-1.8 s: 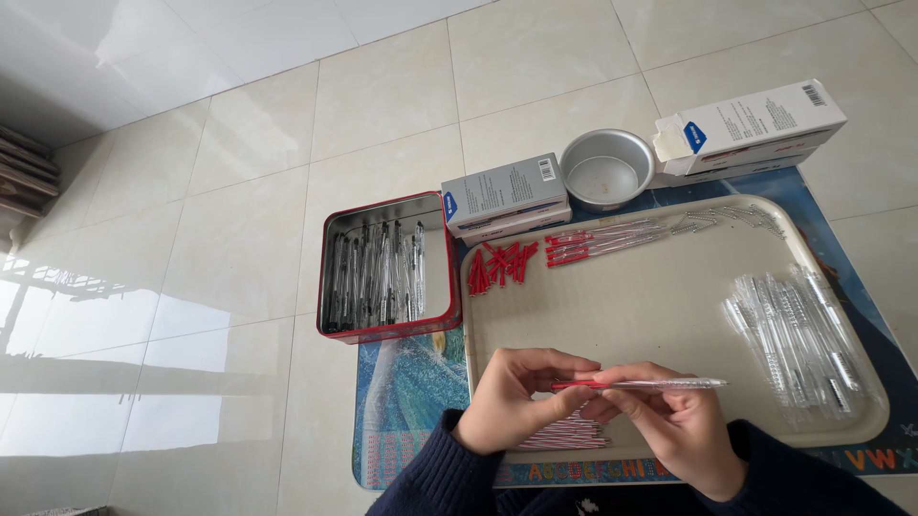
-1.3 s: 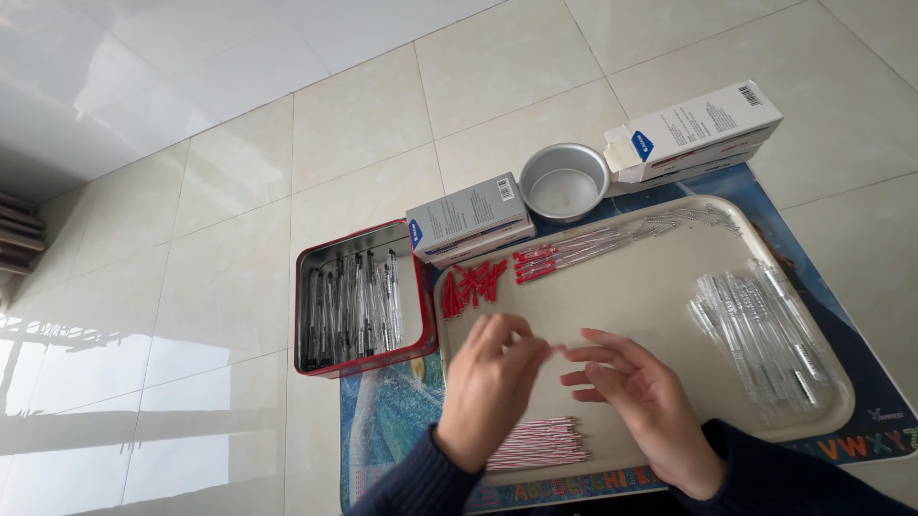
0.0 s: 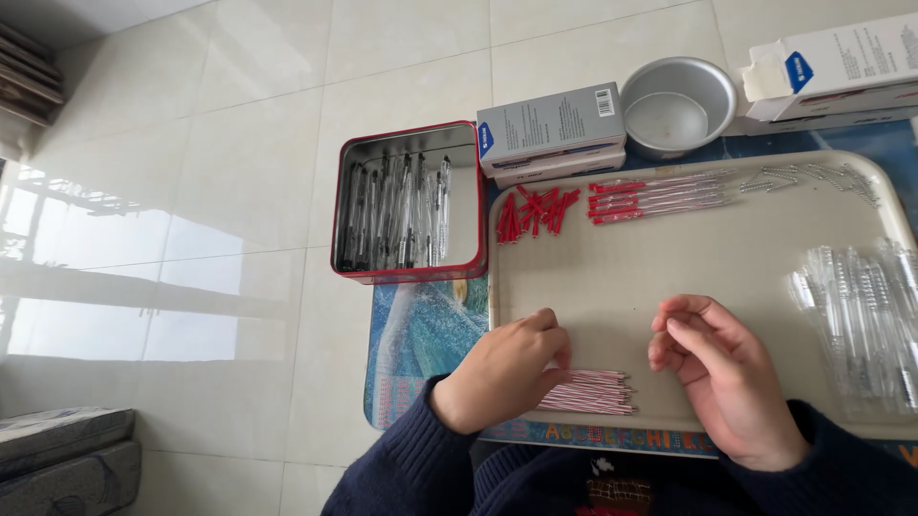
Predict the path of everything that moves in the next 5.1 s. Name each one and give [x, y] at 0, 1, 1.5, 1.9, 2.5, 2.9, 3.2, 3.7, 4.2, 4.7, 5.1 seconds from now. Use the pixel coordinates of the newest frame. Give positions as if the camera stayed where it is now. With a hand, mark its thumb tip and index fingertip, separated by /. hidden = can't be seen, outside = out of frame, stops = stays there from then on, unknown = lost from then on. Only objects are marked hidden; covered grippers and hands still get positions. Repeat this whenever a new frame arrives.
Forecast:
red-striped pen refill: hidden [517, 279] [517, 278] [510, 280] [722, 428] [725, 430] [713, 426] [674, 416] [620, 358] [573, 369] hidden
small metal spring: hidden hidden hidden hidden [772, 354] [770, 364] [750, 384] [696, 385] [647, 342] [612, 367] hidden
clear pen barrel: hidden hidden hidden hidden hidden hidden hidden hidden [695, 375] [661, 368] [666, 347]
left hand: [561, 376]/[554, 367] [504, 315]/[498, 313] [505, 313]/[499, 311] [500, 314]/[499, 309] [677, 471]/[713, 430] [693, 474]/[711, 438] [681, 461]/[711, 423] [650, 448]/[668, 419] [593, 386]/[617, 354] [550, 385]/[573, 353] [615, 410]/[617, 365]
right hand: [677, 330]/[662, 311] [875, 209]/[879, 204] [871, 206]/[884, 206] outside [778, 383]/[754, 372] [769, 386]/[749, 383] [735, 414]/[731, 416] [813, 341]/[845, 328] [712, 400]/[706, 369] [687, 396]/[677, 359] [659, 383]/[643, 358]

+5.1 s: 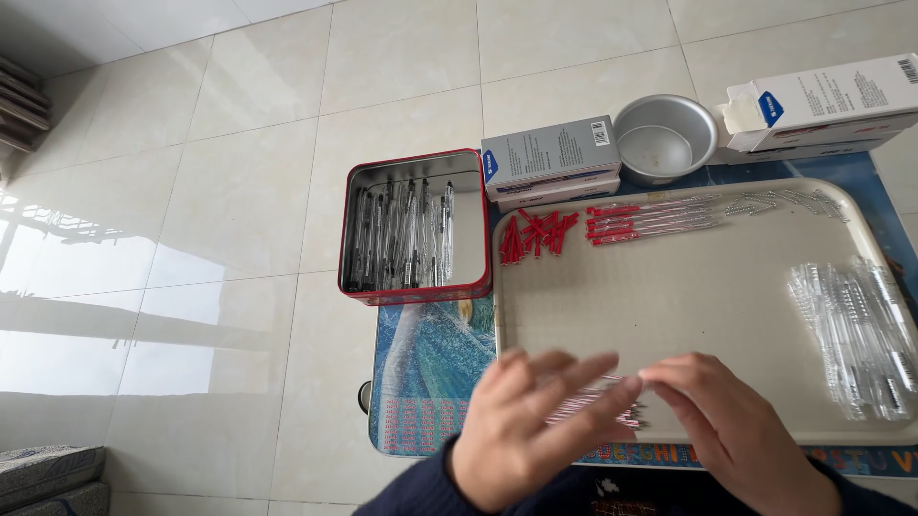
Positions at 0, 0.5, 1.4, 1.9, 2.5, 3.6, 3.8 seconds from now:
clear pen barrel: [665, 367] [670, 340] [681, 350] [673, 353] [677, 356] [673, 353] [674, 343]
red pen clip: hidden hidden [616, 326] [632, 330] [649, 345] [645, 347] [637, 337]
left hand: [630, 427]/[632, 381] [543, 254]/[542, 252] [592, 327]/[598, 324] [624, 334]/[607, 321] [651, 342]/[646, 320] [639, 325]/[648, 324] [656, 362]/[659, 333]
right hand: [660, 403]/[644, 377] [674, 349]/[664, 330] [669, 358]/[653, 345] [664, 360]/[649, 349] [680, 362]/[652, 359] [669, 365]/[656, 343] [672, 362]/[655, 332]

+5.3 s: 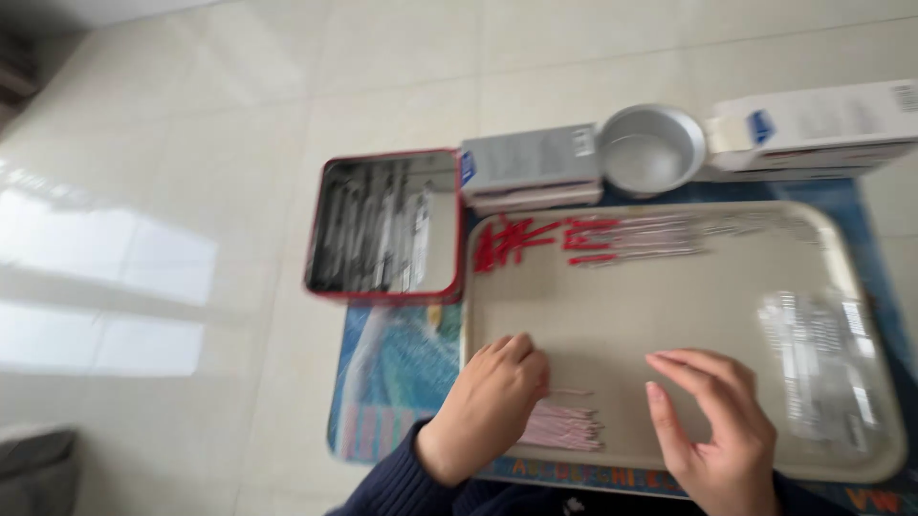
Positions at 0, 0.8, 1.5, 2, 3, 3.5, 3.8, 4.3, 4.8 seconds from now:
red-striped pen refill: [554, 391] [449, 370] [442, 376] [472, 389] [550, 461] [562, 467] [569, 467] [553, 457] [510, 444]
small metal spring: hidden hidden hidden hidden [611, 450] [611, 463] [599, 467] [582, 457] [538, 442]
left hand: [540, 387]/[539, 382] [433, 387]/[441, 389] [430, 391]/[431, 394] [449, 411]/[452, 402] [523, 477]/[536, 459] [538, 480]/[551, 463] [543, 483]/[558, 463] [526, 471]/[540, 458] [486, 463]/[498, 444]
right hand: [652, 390]/[656, 363] [707, 260]/[714, 255] [715, 266]/[726, 262] [703, 408]/[681, 373] [643, 479]/[608, 457] [640, 495]/[605, 470] [624, 502]/[594, 433] [683, 370]/[707, 361] [654, 421]/[661, 398]

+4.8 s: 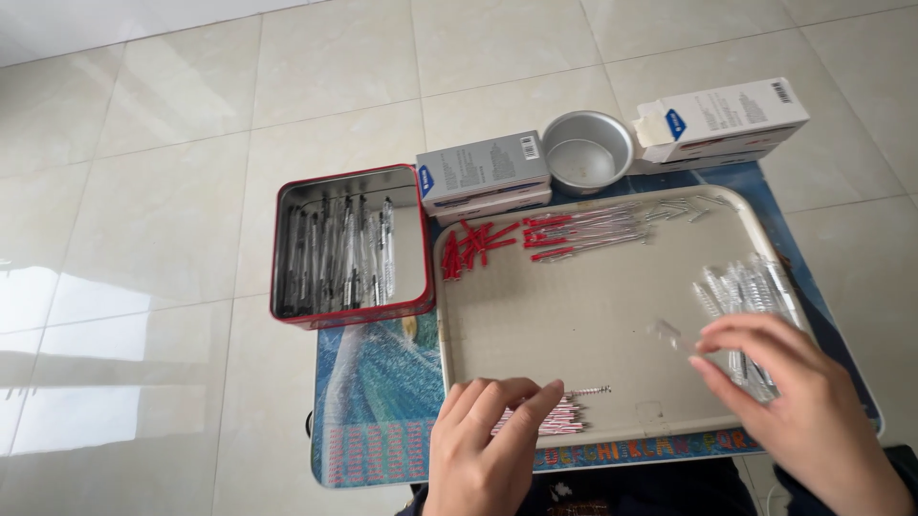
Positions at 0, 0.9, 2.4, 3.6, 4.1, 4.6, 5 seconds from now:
clear pen barrel: [686, 343] [604, 383] [623, 342] [612, 355] stops
red pen clip: hidden hidden hidden [549, 337] [563, 342] [577, 341] [583, 338]
left hand: [544, 413]/[558, 393] [553, 411]/[560, 376] [482, 254]/[488, 245] [514, 355]/[523, 352] [530, 355]/[544, 346] [552, 350]/[561, 336] [561, 351]/[566, 330]
right hand: [700, 378]/[707, 355] [630, 408]/[606, 372] [606, 354]/[589, 334] [598, 368]/[577, 345] [594, 371]/[570, 342] [595, 369]/[579, 337] [601, 364]/[600, 338]

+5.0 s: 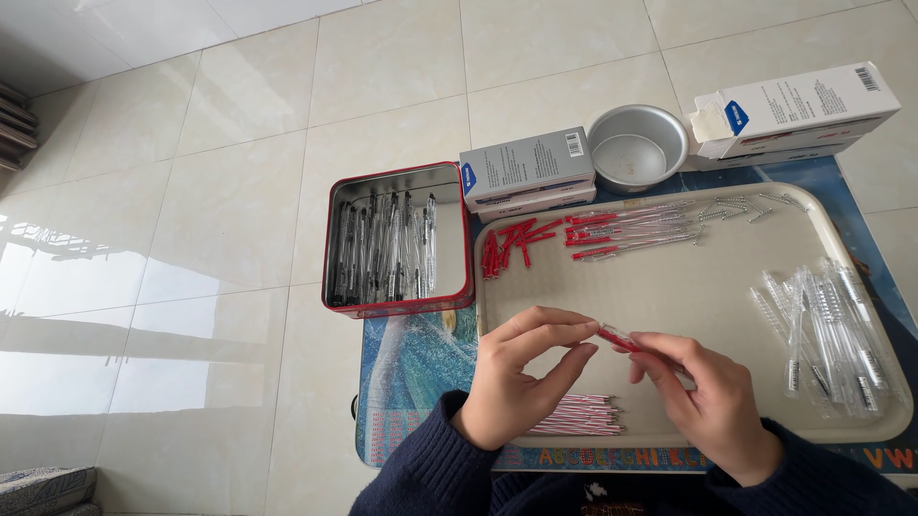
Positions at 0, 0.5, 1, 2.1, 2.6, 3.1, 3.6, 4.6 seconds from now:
clear pen barrel: [648, 357] [652, 353] [651, 354] [657, 346] [639, 305] [644, 251] [629, 251] [629, 251]
red pen clip: [615, 340] [615, 336] [613, 337] [618, 326] [598, 308] [596, 260] [586, 261] [586, 261]
left hand: [591, 352]/[597, 331] [589, 352]/[596, 324] [586, 356]/[598, 323] [594, 368]/[614, 307] [590, 311]/[589, 306] [590, 262]/[565, 265] [559, 406]/[547, 396] [536, 379]/[526, 383]
right hand: [637, 366]/[637, 339] [638, 365]/[647, 327] [646, 368]/[641, 345] [651, 357]/[653, 330] [647, 342]/[652, 312] [655, 353]/[660, 325] [650, 348]/[646, 329] [796, 206]/[802, 206]

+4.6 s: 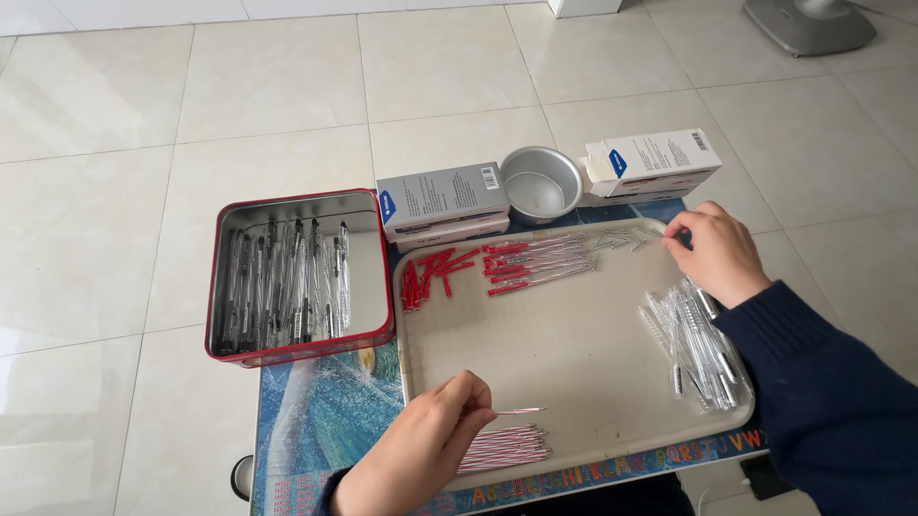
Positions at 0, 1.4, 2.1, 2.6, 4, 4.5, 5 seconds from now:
red-striped pen refill: [502, 413] [646, 452] [640, 429] [608, 439] [598, 434] hidden hidden
small metal spring: hidden [657, 392] [650, 400] [621, 419] hidden hidden hidden
clear pen barrel: hidden hidden hidden [695, 349] [638, 387] [598, 356] [604, 356]
left hand: [487, 415]/[477, 420] [632, 492]/[649, 423] [623, 464]/[632, 416] [600, 457]/[615, 418] [585, 453]/[598, 423] [504, 320]/[491, 304] [450, 293]/[449, 284]
right hand: [672, 243]/[676, 243] [663, 405]/[644, 413] [645, 427]/[640, 423] [690, 355]/[707, 360] [626, 410]/[611, 406] [611, 351]/[593, 346] [603, 360]/[587, 348]

